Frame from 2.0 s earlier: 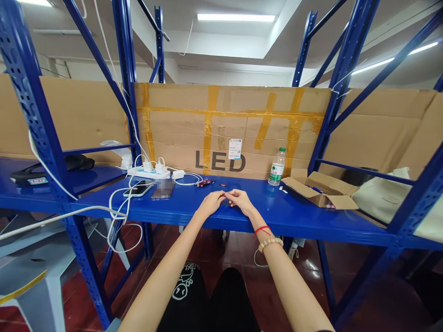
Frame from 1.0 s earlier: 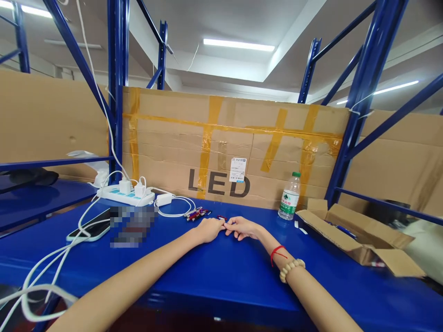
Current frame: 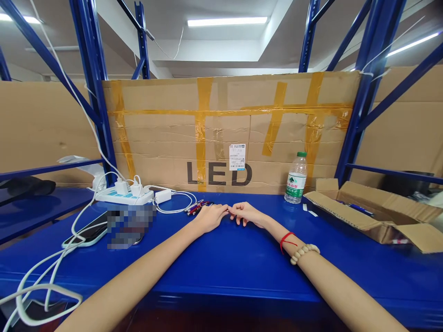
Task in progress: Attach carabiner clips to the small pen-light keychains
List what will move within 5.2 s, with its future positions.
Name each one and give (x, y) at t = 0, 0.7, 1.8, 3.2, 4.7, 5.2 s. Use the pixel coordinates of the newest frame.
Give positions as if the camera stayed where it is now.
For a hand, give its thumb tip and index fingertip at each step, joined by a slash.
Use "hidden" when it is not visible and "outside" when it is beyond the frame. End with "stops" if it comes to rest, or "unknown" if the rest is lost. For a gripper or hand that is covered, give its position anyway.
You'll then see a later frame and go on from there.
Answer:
right hand: (226, 210)/(231, 216) (227, 210)/(224, 204) (227, 216)/(230, 215) (225, 206)/(229, 212) (227, 214)/(230, 214) (226, 216)/(231, 216)

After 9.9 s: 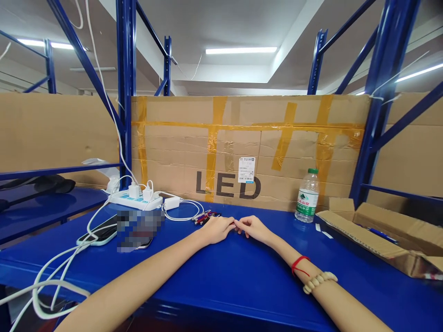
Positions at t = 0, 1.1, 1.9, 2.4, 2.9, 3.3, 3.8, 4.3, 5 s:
left hand: (235, 224)/(232, 229) (235, 225)/(232, 230) (232, 219)/(230, 222) (234, 222)/(233, 226) (234, 223)/(234, 227) (233, 223)/(234, 226) (233, 220)/(238, 214) (231, 217)/(233, 214) (231, 217)/(233, 216)
right hand: (233, 220)/(236, 232) (234, 221)/(236, 234) (234, 219)/(232, 218) (234, 222)/(234, 220) (237, 221)/(236, 219) (234, 221)/(235, 223) (233, 216)/(233, 219) (232, 217)/(233, 219) (234, 218)/(232, 214)

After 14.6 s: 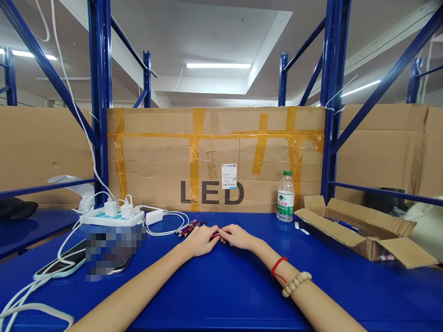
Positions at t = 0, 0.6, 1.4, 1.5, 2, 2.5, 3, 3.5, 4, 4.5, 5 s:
right hand: (219, 230)/(223, 243) (218, 230)/(223, 244) (218, 231)/(223, 244) (218, 231)/(223, 243) (218, 230)/(223, 243) (218, 231)/(224, 243) (218, 230)/(224, 243) (218, 231)/(224, 243) (218, 231)/(223, 243) (217, 229)/(219, 236) (217, 232)/(218, 230)

